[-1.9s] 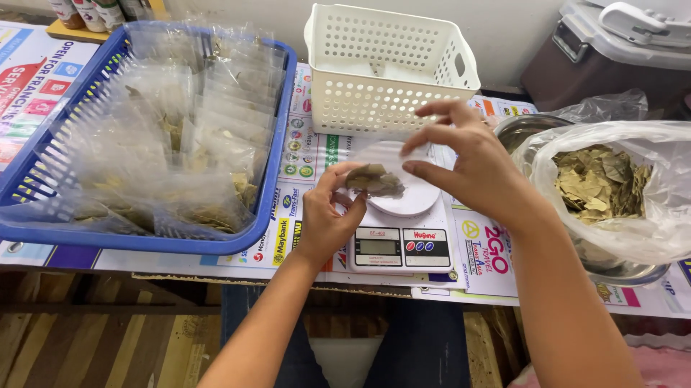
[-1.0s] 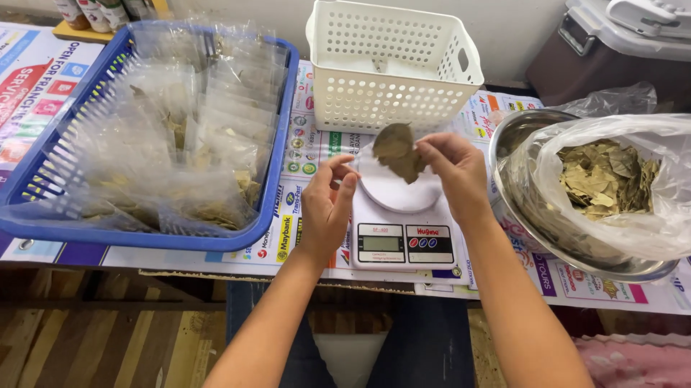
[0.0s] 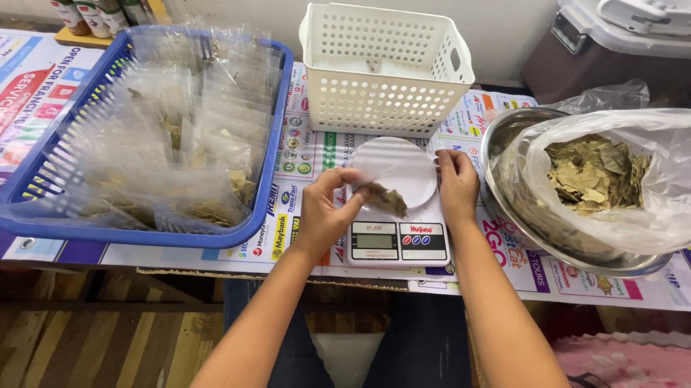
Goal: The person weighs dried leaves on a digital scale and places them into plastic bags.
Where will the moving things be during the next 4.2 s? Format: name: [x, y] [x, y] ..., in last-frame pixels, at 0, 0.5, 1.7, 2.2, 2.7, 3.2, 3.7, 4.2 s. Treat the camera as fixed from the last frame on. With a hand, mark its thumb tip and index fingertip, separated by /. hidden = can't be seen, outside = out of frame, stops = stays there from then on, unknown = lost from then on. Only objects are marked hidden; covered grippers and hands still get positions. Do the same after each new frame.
clear plastic bag of dried leaves: [383, 192] [160, 21] [188, 46] [180, 66] [226, 85] hidden hidden hidden
left hand: [369, 190]/[366, 179] [129, 16]/outside [145, 36]/[159, 33] [142, 42]/[147, 47] [202, 72]/[205, 78] [236, 89]/[232, 77] [285, 64]/[265, 42] [399, 44]/[361, 76]

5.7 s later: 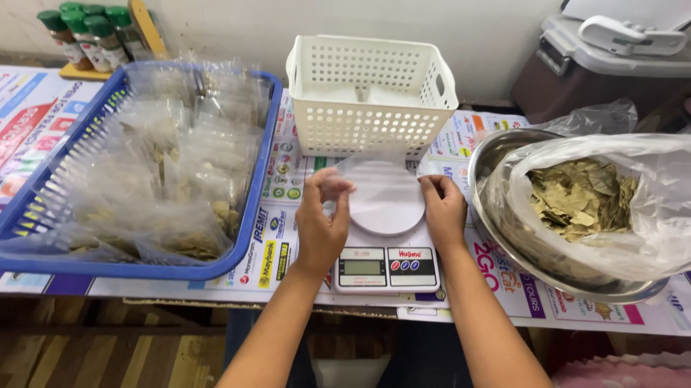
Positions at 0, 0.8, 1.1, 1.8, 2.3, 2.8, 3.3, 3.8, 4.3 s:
small clear plastic bag: [378, 183] [379, 189] [384, 206] [386, 208] [369, 225] [371, 238] [375, 215] [375, 206] [371, 209]
left hand: [346, 190]/[338, 173] [346, 190]/[354, 186] [355, 199]/[358, 207] [364, 204]/[337, 170] [367, 243]/[370, 235] [411, 281]/[404, 256] [354, 241]/[329, 191] [373, 243]/[359, 163] [368, 240]/[348, 168]
right hand: [427, 179]/[422, 181] [438, 177]/[407, 170] [418, 209]/[418, 182] [393, 230]/[401, 231] [376, 262]/[377, 267] [377, 258]/[373, 229] [393, 251]/[381, 225] [382, 224]/[375, 223] [358, 247]/[355, 209]

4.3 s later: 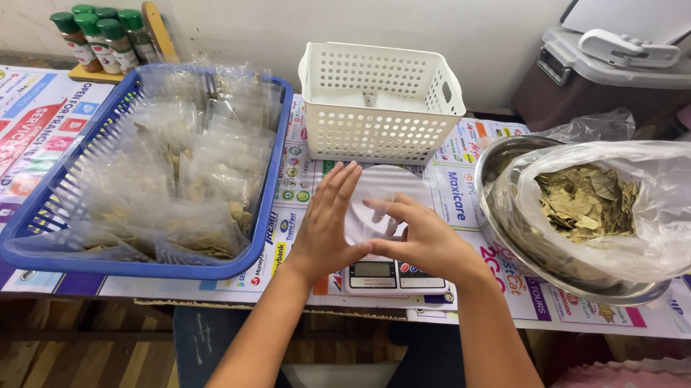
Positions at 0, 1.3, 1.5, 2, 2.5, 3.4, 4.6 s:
small clear plastic bag: [383, 210] [381, 203] [379, 203] [380, 203] [380, 202] [376, 201] [370, 201]
bunch of dried bay leaves: hidden hidden hidden hidden [578, 178] [387, 192] [343, 214]
left hand: [379, 241]/[361, 170] [382, 237]/[356, 170] [380, 234]/[349, 172] [380, 232]/[345, 172] [379, 231]/[344, 171] [383, 236]/[346, 168] [375, 230]/[339, 167]
right hand: [371, 247]/[367, 211] [417, 209]/[404, 194] [543, 176]/[526, 162] [559, 213]/[550, 199] [596, 179]/[603, 169] [386, 191]/[393, 187] [499, 184]/[488, 174]

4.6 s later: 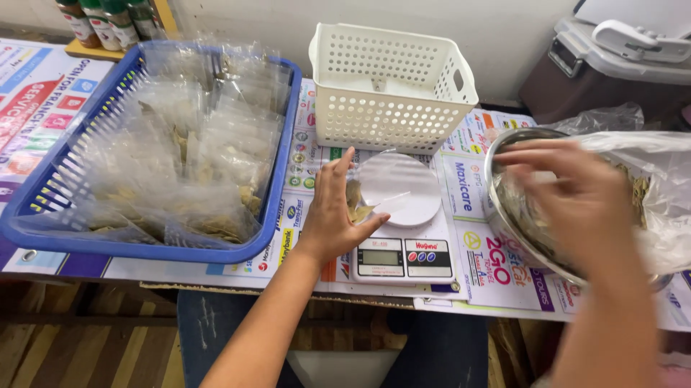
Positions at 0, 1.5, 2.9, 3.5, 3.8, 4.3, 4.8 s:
bunch of dried bay leaves: hidden hidden hidden hidden [577, 197] [492, 181] [393, 173]

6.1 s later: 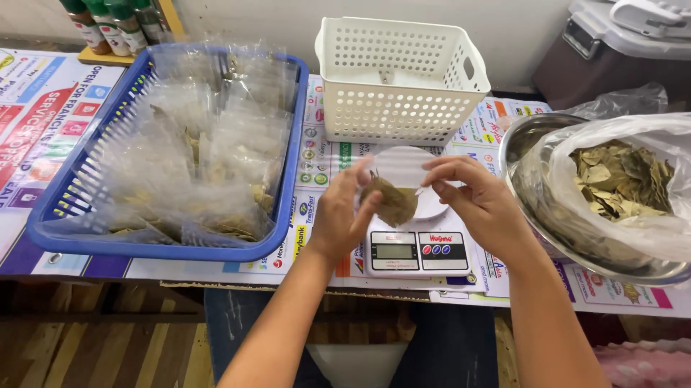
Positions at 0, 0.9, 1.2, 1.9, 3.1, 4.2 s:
small clear plastic bag: [395, 196] [400, 192] [400, 192] [399, 194] [391, 191] [243, 153]
left hand: [378, 191]/[369, 162] [364, 187]/[374, 187] [368, 186]/[378, 184] [370, 189]/[381, 179] [395, 206]/[377, 203] [221, 164]/[224, 161]
right hand: [436, 182]/[426, 178] [616, 173]/[619, 156] [662, 161]/[670, 141] [395, 171]/[399, 170] [414, 186]/[408, 172] [504, 226]/[486, 222]

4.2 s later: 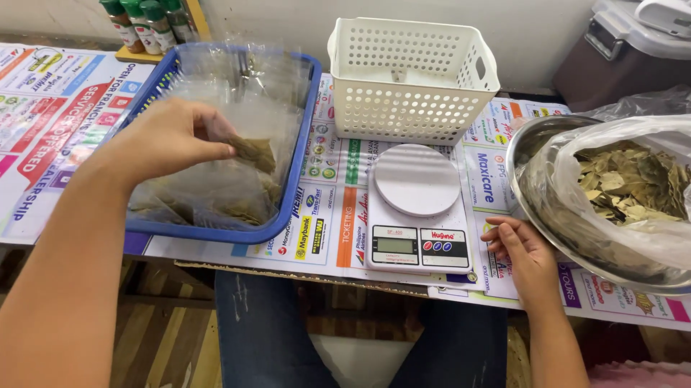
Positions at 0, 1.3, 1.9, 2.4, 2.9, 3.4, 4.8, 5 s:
small clear plastic bag: hidden hidden hidden [368, 63] [430, 160] [414, 192] [405, 194] [405, 192]
left hand: [230, 151]/[233, 149] [289, 166]/[280, 128] [404, 49]/[372, 82] [352, 47]/[368, 52] [432, 131]/[433, 128] [424, 227]/[384, 157] [408, 227]/[390, 172] [411, 226]/[386, 171]
right hand: [505, 225]/[489, 221] [499, 228]/[486, 221] [493, 228]/[483, 222] [494, 229]/[484, 225] [492, 228]/[481, 221] [442, 204]/[443, 199] [398, 227]/[392, 213] [480, 204]/[469, 188]

